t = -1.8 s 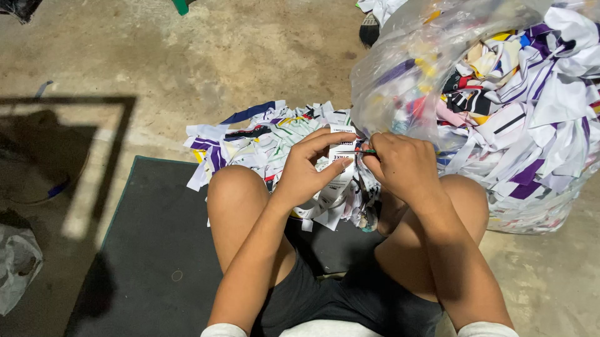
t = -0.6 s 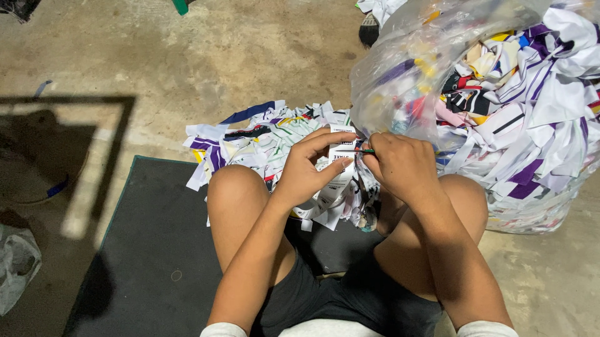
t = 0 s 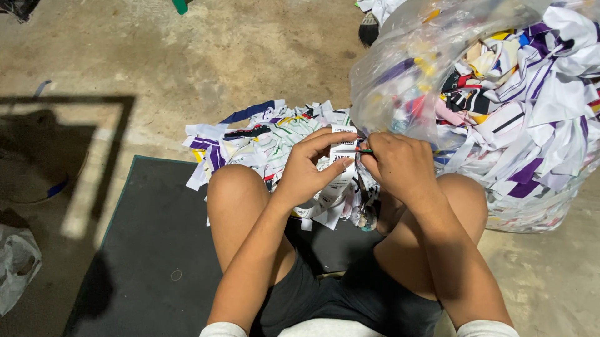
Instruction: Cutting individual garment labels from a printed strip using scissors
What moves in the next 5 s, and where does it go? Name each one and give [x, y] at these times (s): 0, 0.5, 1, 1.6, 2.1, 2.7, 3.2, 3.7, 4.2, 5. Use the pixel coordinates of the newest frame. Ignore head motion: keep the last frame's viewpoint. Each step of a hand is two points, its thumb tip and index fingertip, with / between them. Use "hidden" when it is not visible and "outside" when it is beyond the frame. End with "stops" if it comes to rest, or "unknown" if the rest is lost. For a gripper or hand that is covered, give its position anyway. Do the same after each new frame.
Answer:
red and green thread snips: [366, 151] [364, 151] [363, 152] [363, 152] [368, 152] [406, 128] [395, 132] [375, 100] hidden hidden
long white printed label strip: [340, 170] [340, 171] [342, 172] [343, 173] [342, 172] [347, 174] [334, 167] [317, 160] [291, 166] [305, 177]
cut white garment label: hidden hidden hidden hidden hidden [352, 128] [347, 127] [342, 104] [328, 144] [328, 144]
left hand: [351, 160]/[355, 134] [352, 160]/[356, 134] [352, 161]/[357, 135] [353, 162]/[359, 137] [353, 161]/[356, 133] [360, 165]/[364, 129] [344, 155]/[342, 118] [324, 161]/[312, 125] [297, 165]/[282, 135] [306, 168]/[298, 138]
right hand: [361, 152]/[377, 153] [358, 155]/[375, 153] [358, 156]/[376, 153] [358, 156]/[375, 154] [362, 152]/[378, 151] [370, 136]/[377, 125] [369, 142]/[370, 135] [352, 114]/[356, 110] [336, 193]/[338, 196] [330, 182]/[333, 185]

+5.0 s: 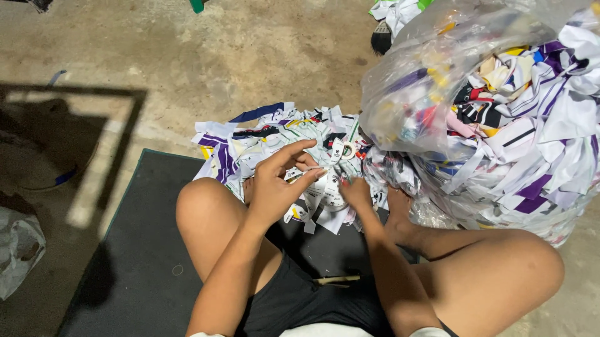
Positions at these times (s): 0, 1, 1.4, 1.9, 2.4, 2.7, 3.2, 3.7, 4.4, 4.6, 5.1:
red and green thread snips: hidden [406, 145] [441, 121] [433, 116] [416, 129] [389, 148] [382, 165] [389, 158] [417, 134] [423, 131] [422, 128]
long white printed label strip: [316, 180] [358, 171] [385, 160] [378, 153] [356, 149] [353, 149] [345, 159] [343, 166] [373, 156] [375, 162] [379, 158]
left hand: [322, 170]/[316, 140] [364, 153]/[361, 130] [384, 170]/[382, 133] [374, 170]/[372, 123] [358, 153]/[359, 122] [359, 148]/[356, 118] [334, 132]/[320, 101] [345, 136]/[332, 104] [369, 166]/[364, 116] [375, 177]/[380, 133] [382, 174]/[392, 156]
right hand: [338, 186]/[341, 189] [374, 158]/[374, 147] [404, 120]/[411, 118] [399, 113]/[404, 114] [379, 127]/[380, 120] [364, 152]/[367, 146] [362, 176]/[360, 169] [363, 164]/[362, 146] [384, 135]/[391, 134] [390, 130]/[396, 130] [391, 129]/[397, 130]

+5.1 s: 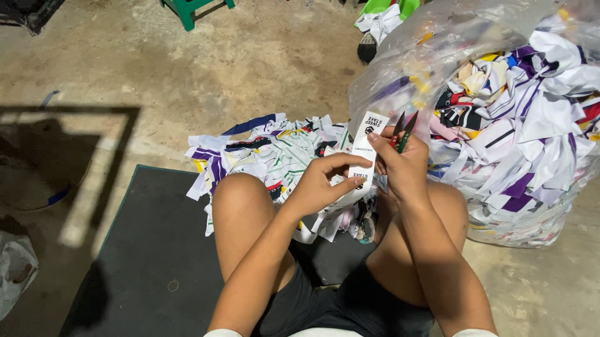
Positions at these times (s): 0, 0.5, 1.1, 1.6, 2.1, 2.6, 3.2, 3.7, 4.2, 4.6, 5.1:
red and green thread snips: [401, 134] [393, 141] [371, 153] [372, 165] stops
long white printed label strip: [362, 164] [326, 166] [324, 174] [332, 181] [336, 182] [342, 187] stops
left hand: [364, 180]/[372, 162] [336, 160]/[335, 138] [334, 158]/[335, 142] [344, 165]/[347, 150] [349, 169]/[353, 155] [356, 175]/[359, 160] stops
right hand: [372, 136]/[379, 137] [379, 148]/[389, 136] [380, 160]/[369, 150] [386, 157]/[377, 171] [393, 154]/[401, 183] [389, 153]/[393, 182] stops

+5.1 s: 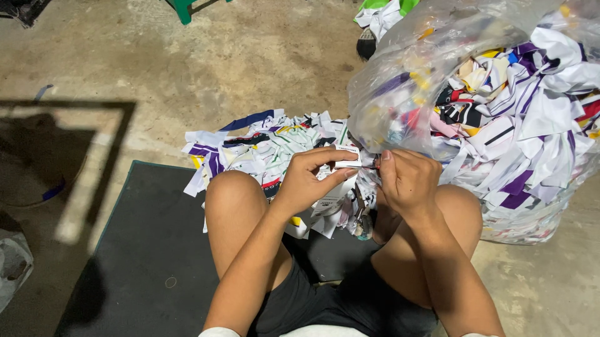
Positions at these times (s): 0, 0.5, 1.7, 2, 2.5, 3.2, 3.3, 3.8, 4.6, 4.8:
left hand: [355, 172]/[358, 156] [354, 170]/[357, 156] [355, 174]/[359, 156] [355, 173]/[359, 155] [355, 171]/[359, 152] [352, 172]/[357, 152] [350, 170]/[355, 154] [349, 165]/[351, 139] [355, 175]/[361, 151] [355, 175]/[361, 151]
right hand: [389, 149]/[393, 179] [389, 149]/[393, 179] [389, 150]/[392, 180] [387, 149]/[391, 179] [387, 147]/[389, 177] [385, 148]/[388, 179] [386, 147]/[387, 178] [393, 146]/[386, 169] [381, 149]/[389, 178] [381, 149]/[388, 178]

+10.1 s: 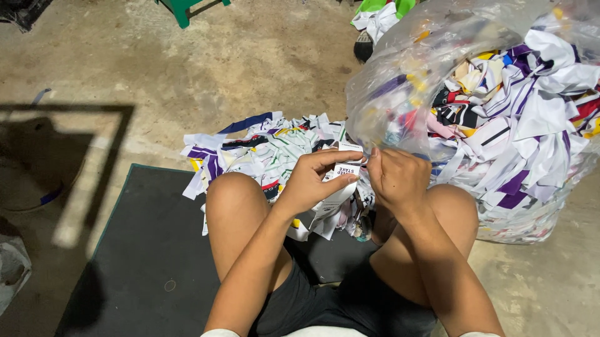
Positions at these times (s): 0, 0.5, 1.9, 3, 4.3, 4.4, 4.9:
red and green thread snips: [363, 165] [384, 160] [371, 125] [360, 137] [439, 121] [431, 121] [438, 117]
long white printed label strip: [342, 185] [336, 184] [326, 172] [313, 182] [370, 154] [368, 151] [377, 153]
cut white garment label: hidden [339, 141] [346, 131] [325, 156] hidden hidden hidden
left hand: [358, 177]/[363, 153] [351, 176]/[351, 141] [331, 163]/[330, 129] [320, 181]/[318, 148] [338, 181]/[347, 140] [341, 180]/[348, 138] [351, 187]/[357, 138]
right hand: [377, 148]/[383, 176] [400, 143]/[386, 159] [353, 138]/[356, 141] [341, 144]/[342, 150] [407, 122]/[408, 121] [400, 121]/[401, 121] [409, 114]/[411, 115]

